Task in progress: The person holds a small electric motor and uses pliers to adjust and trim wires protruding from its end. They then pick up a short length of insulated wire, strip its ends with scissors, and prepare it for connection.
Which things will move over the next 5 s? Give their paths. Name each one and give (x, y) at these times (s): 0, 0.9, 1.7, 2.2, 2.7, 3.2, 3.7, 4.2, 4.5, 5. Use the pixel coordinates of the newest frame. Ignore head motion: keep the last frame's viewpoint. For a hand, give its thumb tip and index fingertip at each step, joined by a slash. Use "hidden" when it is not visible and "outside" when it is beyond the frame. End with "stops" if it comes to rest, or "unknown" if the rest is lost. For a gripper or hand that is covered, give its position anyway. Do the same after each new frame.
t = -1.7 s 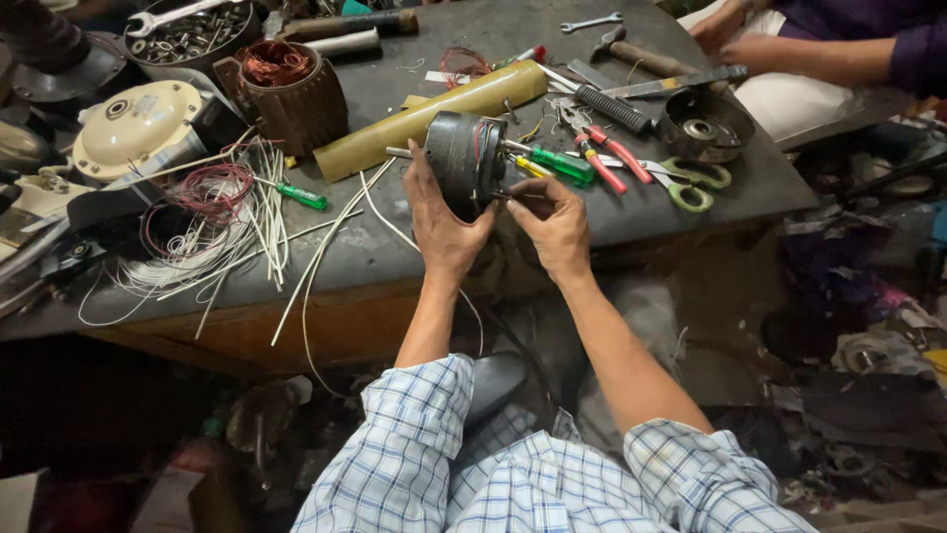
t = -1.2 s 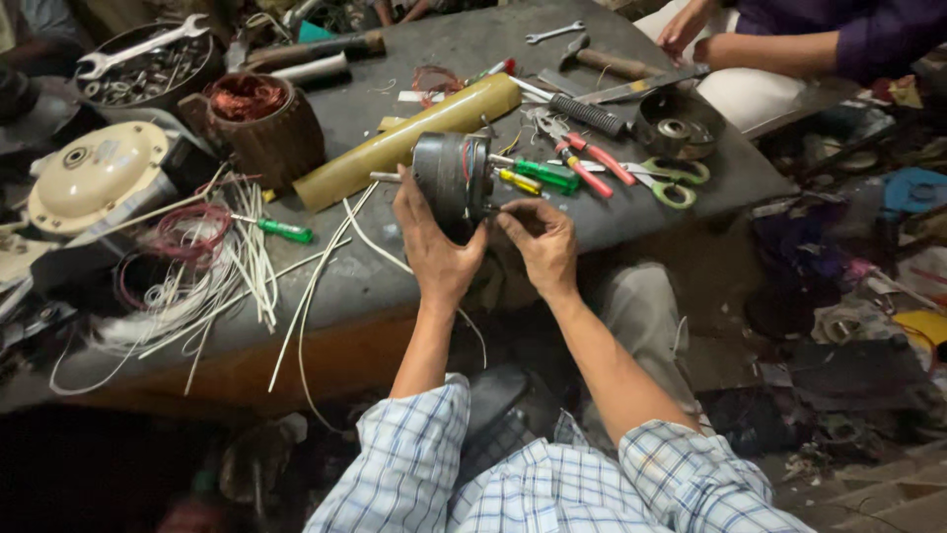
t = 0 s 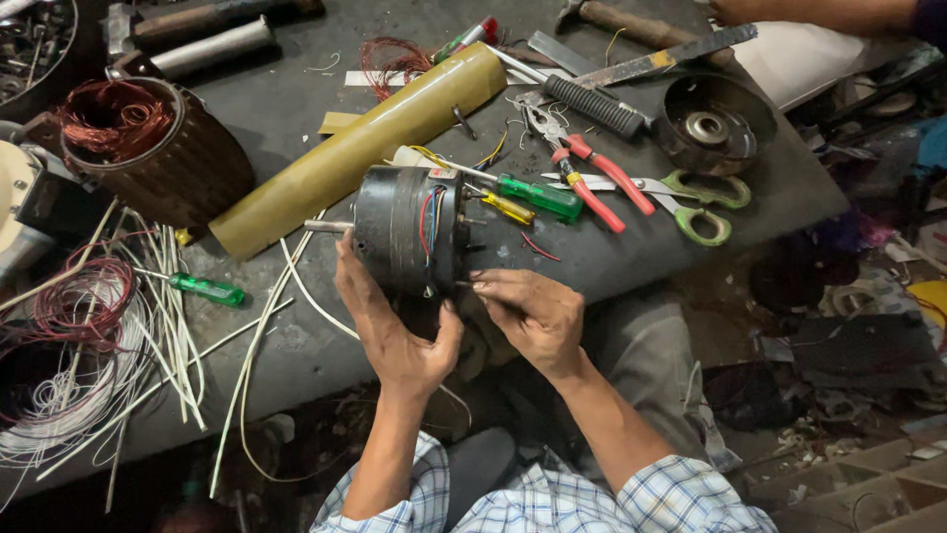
small dark grey electric motor: (410, 231) (413, 230) (428, 180) (430, 169) (428, 160) (433, 165) (434, 171) (431, 174) (432, 176) (424, 174)
left hand: (445, 304)/(337, 243) (453, 300)/(343, 243) (483, 218)/(362, 130) (463, 219)/(361, 92) (467, 206)/(347, 92) (480, 210)/(358, 93) (478, 215)/(358, 113) (470, 219)/(362, 119) (471, 218)/(362, 120) (435, 216)/(356, 122)
right hand: (484, 291)/(484, 283) (476, 284)/(488, 274) (490, 210)/(492, 215) (484, 200)/(492, 181) (488, 188)/(491, 165) (495, 187)/(503, 167) (492, 197)/(511, 185) (488, 196)/(508, 186) (488, 183)/(507, 192) (492, 179)/(503, 196)

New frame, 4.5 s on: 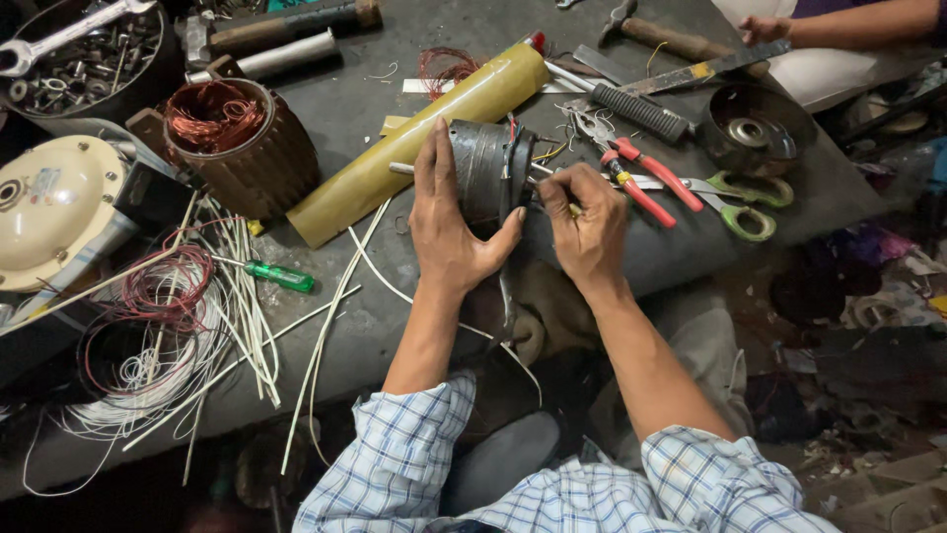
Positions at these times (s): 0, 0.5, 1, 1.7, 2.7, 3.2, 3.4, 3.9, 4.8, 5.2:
small dark grey electric motor: (490, 172) (482, 170) (475, 176) (476, 174) (474, 187) (464, 206) (453, 213) (457, 209) stops
red-handled pliers: (623, 155) (623, 155) (623, 155) (623, 155) (623, 155) (623, 155) (623, 155) (623, 155) (605, 133) (646, 142)
left hand: (522, 212)/(432, 119) (489, 211)/(424, 122) (484, 248)/(424, 148) (461, 212)/(417, 113) (506, 246)/(418, 147) (494, 269)/(407, 201) (489, 275)/(391, 223) (492, 275)/(396, 222) (481, 271)/(380, 201) (485, 268)/(379, 202)
right hand: (540, 178)/(554, 189) (542, 176)/(547, 194) (527, 197)/(539, 183) (530, 198)/(539, 183) (527, 214)/(531, 215) (512, 231)/(518, 267) (504, 260)/(515, 277) (509, 254)/(521, 275) (633, 180)/(635, 142) (672, 195)/(677, 175)

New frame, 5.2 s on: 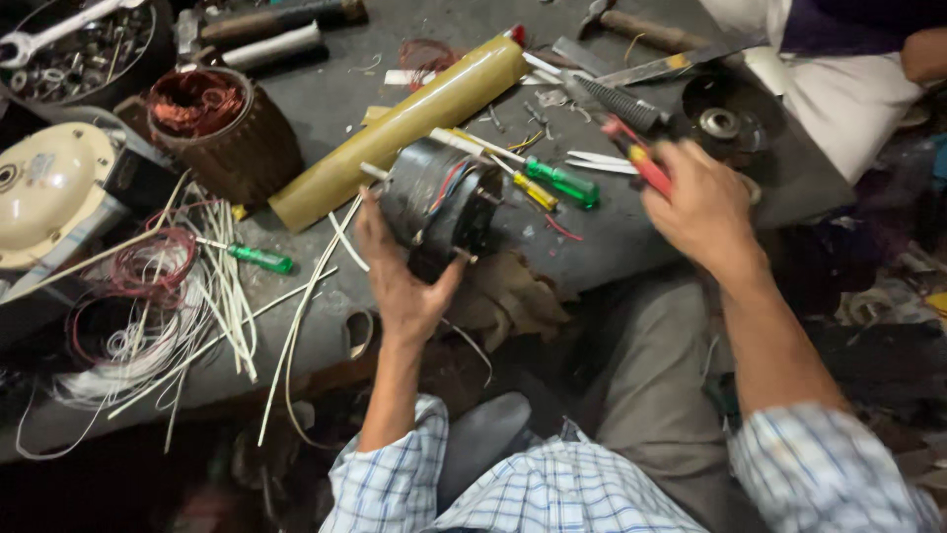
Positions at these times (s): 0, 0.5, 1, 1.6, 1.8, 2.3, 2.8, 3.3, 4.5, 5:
red-handled pliers: (626, 138) (570, 307) (569, 292) (562, 313) (569, 329) (560, 298) (559, 319) (631, 207) (621, 185) (621, 185)
left hand: (463, 256)/(359, 190) (476, 250)/(363, 187) (477, 247)/(369, 186) (480, 241)/(364, 181) (477, 247)/(364, 183) (476, 247)/(363, 185) (480, 245)/(359, 187) stops
right hand: (652, 190)/(657, 170) (609, 358)/(594, 314) (598, 332)/(598, 291) (637, 373)/(611, 379) (622, 401)/(578, 383) (592, 355)/(590, 300) (641, 388)/(591, 372) (640, 262)/(649, 211) (482, 230)/(482, 279) (492, 231)/(490, 277)

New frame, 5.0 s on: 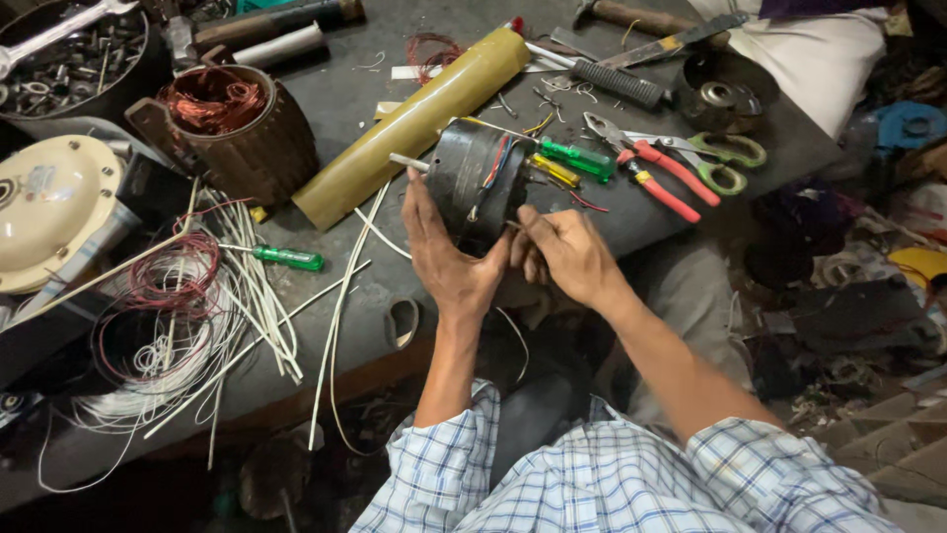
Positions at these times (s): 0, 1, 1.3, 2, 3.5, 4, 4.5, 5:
right hand: (520, 214)/(519, 261) (523, 235)/(535, 233) (527, 225)/(535, 243) (522, 221)/(536, 233) (522, 225)/(539, 227) (515, 212)/(521, 244) (523, 237)/(540, 221) (522, 234)/(531, 220)

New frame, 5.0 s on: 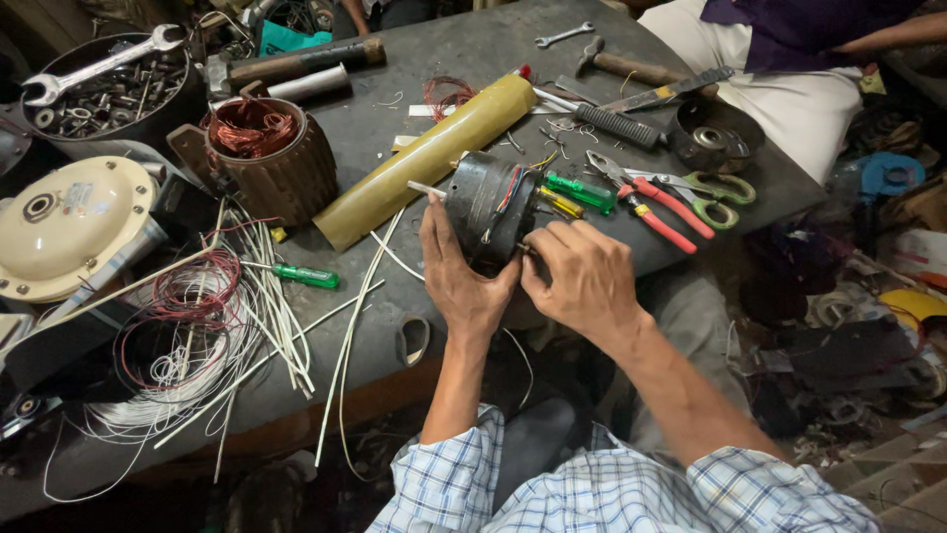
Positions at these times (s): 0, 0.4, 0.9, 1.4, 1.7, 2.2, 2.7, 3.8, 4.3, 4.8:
red-handled pliers: (636, 192) (636, 192) (636, 192) (636, 192) (636, 192) (636, 192) (629, 185) (602, 273) (610, 304) (602, 264)
right hand: (526, 258)/(535, 245) (520, 243)/(539, 249) (519, 237)/(527, 265) (528, 239)/(536, 258) (522, 244)/(537, 249) (531, 229)/(525, 263) (639, 229)/(657, 200) (637, 314)/(618, 275) (663, 349)/(613, 329) (635, 304)/(617, 260)

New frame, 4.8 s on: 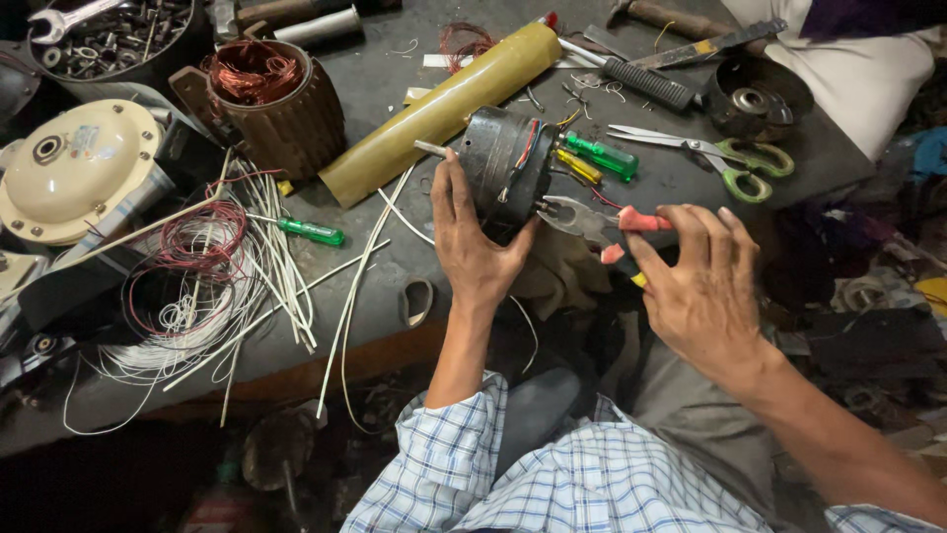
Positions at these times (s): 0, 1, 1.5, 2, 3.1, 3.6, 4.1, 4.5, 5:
red-handled pliers: (616, 234) (669, 169) (671, 177) stops
right hand: (648, 279)/(633, 232) (677, 204)/(703, 187) (556, 213)/(566, 220) (552, 220)/(570, 203) (551, 210)/(562, 213) (551, 195)/(551, 225) (549, 193)/(549, 229) (550, 197)/(552, 228) (549, 208)/(563, 199)

